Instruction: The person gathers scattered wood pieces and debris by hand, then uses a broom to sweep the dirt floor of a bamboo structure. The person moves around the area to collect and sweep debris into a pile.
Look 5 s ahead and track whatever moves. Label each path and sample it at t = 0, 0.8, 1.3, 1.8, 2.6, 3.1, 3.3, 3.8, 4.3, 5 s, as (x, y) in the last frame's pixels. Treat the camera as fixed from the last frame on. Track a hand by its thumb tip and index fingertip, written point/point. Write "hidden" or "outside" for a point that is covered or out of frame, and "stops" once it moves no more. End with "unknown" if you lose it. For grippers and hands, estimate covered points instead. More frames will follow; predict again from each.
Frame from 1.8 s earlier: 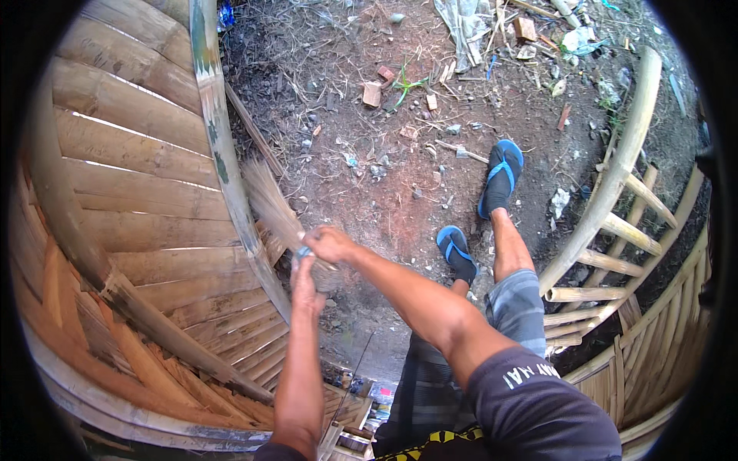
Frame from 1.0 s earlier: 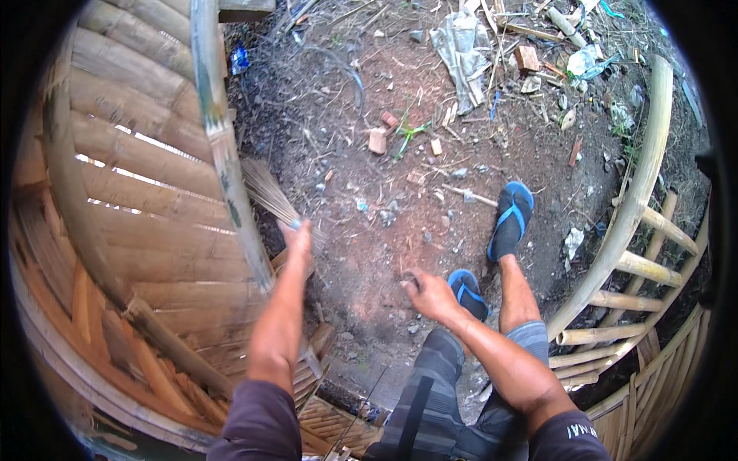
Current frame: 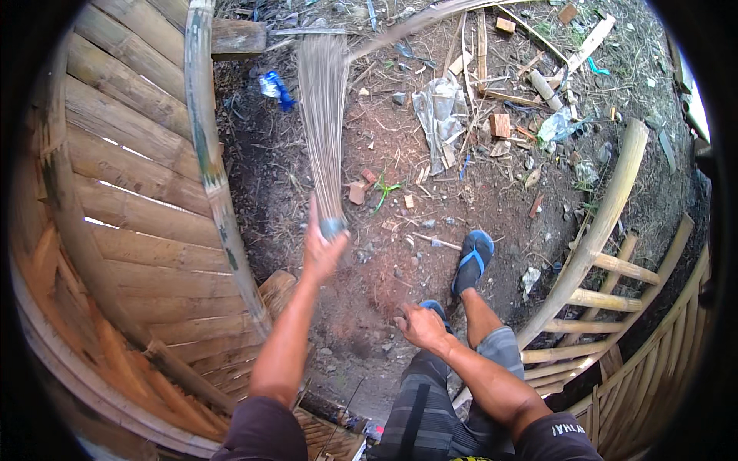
stick broom: (326, 150) (364, 280) (390, 313) (421, 291) (454, 319) (453, 305) (491, 192) (505, 70) (559, 152) (530, 171)
long thin bamboo strip: (421, 20) outside stops
shiny blue wrapper: (277, 90) hidden hidden hidden hidden hidden hidden hidden hidden outside
left hand: (342, 234)/(306, 194) (416, 312)/(374, 294) (419, 354)/(392, 331) (429, 361)/(414, 323) (454, 340)/(465, 330) (474, 292)/(486, 294) (511, 261)/(507, 237) (555, 159)/(518, 119) (569, 195)/(568, 185) (500, 196)/(495, 169)
right hand: (401, 320)/(404, 307) (454, 350)/(456, 341) (434, 341)/(426, 343) (430, 352)/(430, 321) (458, 332)/(456, 321) (469, 294)/(461, 295) (515, 246)/(514, 228) (547, 139)/(527, 122) (572, 186)/(571, 176) (503, 223)/(508, 215)

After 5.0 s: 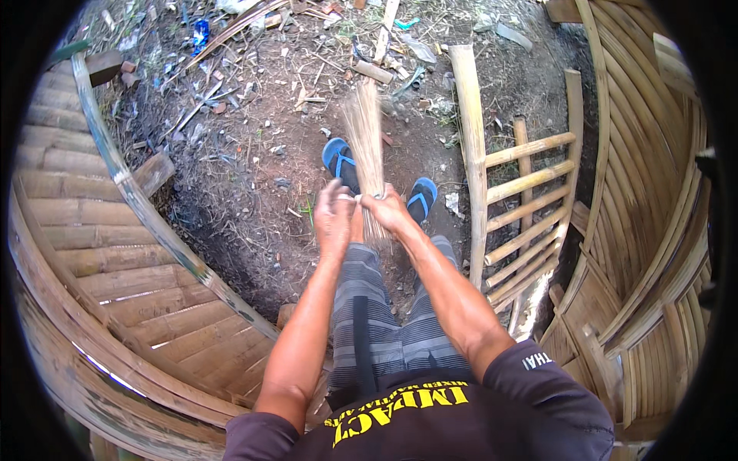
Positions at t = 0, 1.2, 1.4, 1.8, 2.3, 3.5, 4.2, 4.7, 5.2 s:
stick broom: (368, 161) (370, 98) (327, 96) (396, 58) (400, 4) outside outside (312, 29) (334, 99)
long thin bamboo strip: (240, 27) (240, 27) (240, 27) (240, 27) (240, 27) (240, 27) outside hidden hidden
left hand: (346, 198)/(340, 182) (309, 185)/(311, 177) (300, 174)/(301, 165) (301, 164)/(303, 157) (317, 88)/(317, 87) (339, 58)/(338, 63) (323, 78)/(323, 80) (327, 96)/(329, 96) (318, 158)/(321, 154)
right hand: (364, 205)/(373, 193) (353, 139)/(375, 122) (313, 144)/(336, 132) (364, 75)/(375, 75) (390, 29)/(401, 25) outside outside (287, 13)/(294, 27) (323, 87)/(320, 103)

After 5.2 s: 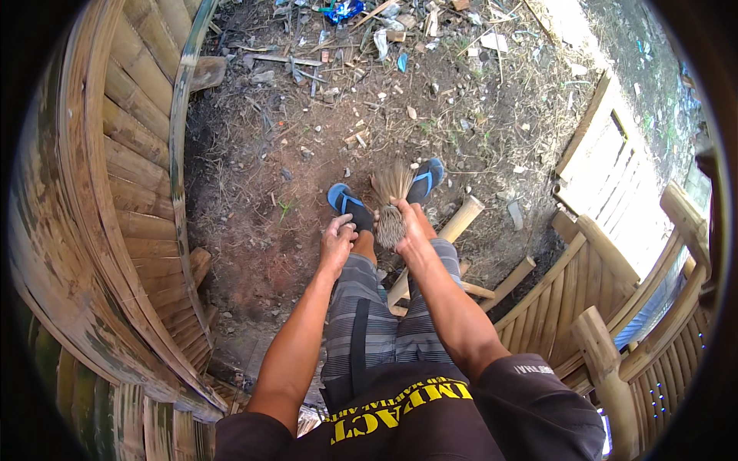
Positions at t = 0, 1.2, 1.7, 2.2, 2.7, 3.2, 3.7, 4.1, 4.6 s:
stick broom: (391, 201) (385, 116) (340, 125) (317, 116) (275, 116) (280, 64) (296, 5) (294, 2) outside
left hand: (351, 224)/(350, 217) (315, 209)/(318, 199) (348, 124)/(359, 141) (339, 115)/(347, 117) (299, 111)/(297, 121) (301, 82)/(286, 91) (307, 34)/(289, 33) (277, 43)/(268, 38) (276, 26)/(267, 28)
right hand: (392, 188)/(381, 192) (378, 128)/(374, 133) (347, 141)/(362, 128) (334, 117)/(337, 115) (294, 122)/(295, 115) (295, 87)/(301, 77) (292, 38)/(308, 31) (276, 38)/(294, 28) (272, 28)/(287, 21)

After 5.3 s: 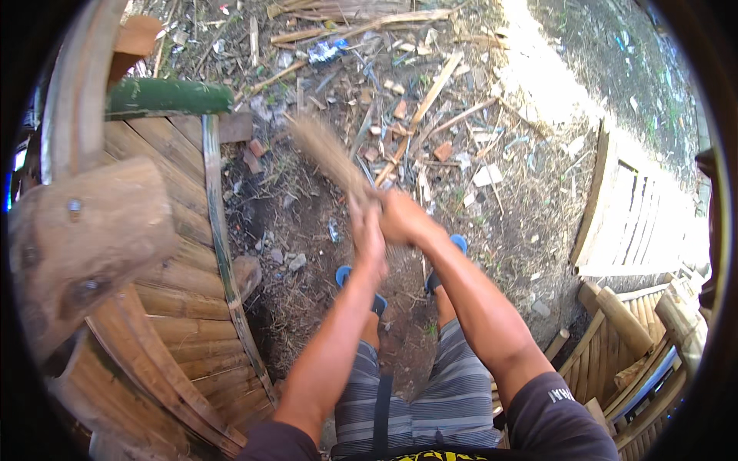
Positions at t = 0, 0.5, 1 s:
stick broom: (340, 167) (380, 155) (363, 144)
left hand: (375, 208)/(356, 194) (400, 204)/(398, 189) (383, 171)/(387, 162)
right hand: (374, 214)/(372, 193) (407, 210)/(404, 191) (388, 185)/(389, 172)

